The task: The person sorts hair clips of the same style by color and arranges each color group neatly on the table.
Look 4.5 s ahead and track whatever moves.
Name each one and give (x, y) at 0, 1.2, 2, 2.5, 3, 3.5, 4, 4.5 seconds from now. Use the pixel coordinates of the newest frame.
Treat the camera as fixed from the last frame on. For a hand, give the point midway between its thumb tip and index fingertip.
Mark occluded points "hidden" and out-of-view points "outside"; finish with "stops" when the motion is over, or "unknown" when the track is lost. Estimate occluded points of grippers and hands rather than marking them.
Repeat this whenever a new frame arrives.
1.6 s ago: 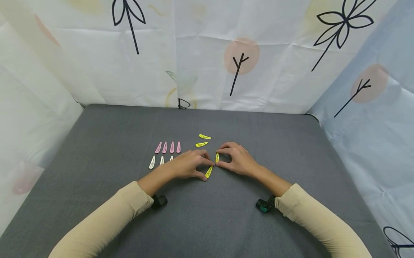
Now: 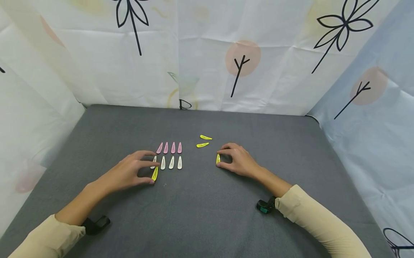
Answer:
yellow snap hair clip: (155, 173) (149, 178) stops
yellow snap hair clip: (218, 159) (218, 159) (218, 159) (218, 159) (218, 159) (217, 160) (196, 168) (172, 178)
right hand: (216, 160) (216, 160) (216, 160) (216, 160) (216, 160) (215, 161) (194, 170) (169, 180)

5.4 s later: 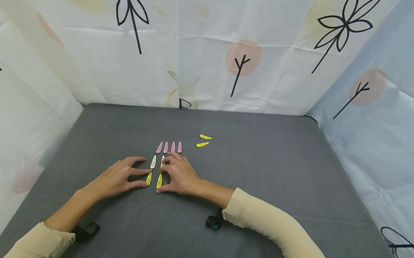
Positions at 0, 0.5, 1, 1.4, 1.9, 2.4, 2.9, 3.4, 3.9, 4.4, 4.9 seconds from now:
yellow snap hair clip: (202, 145) (202, 145) (202, 145) (202, 144) (202, 144) (201, 145) (197, 150) (183, 166) (172, 177) stops
right hand: (156, 184) (181, 162) (199, 148) (201, 148) (200, 147) (198, 147) (194, 152) (180, 169) (169, 180) (166, 181) (179, 169)

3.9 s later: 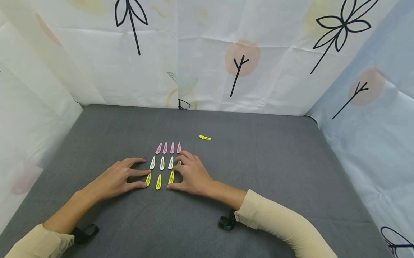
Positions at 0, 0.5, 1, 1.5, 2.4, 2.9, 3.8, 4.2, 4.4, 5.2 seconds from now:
yellow snap hair clip: (205, 137) (205, 137) (205, 137) (205, 137) (205, 137) (205, 137) (204, 136) (204, 136) (202, 139) (187, 173)
right hand: (168, 180) (166, 182) (178, 169) (205, 143) (203, 140) (203, 137) (202, 137) (202, 137) (200, 141) (184, 175)

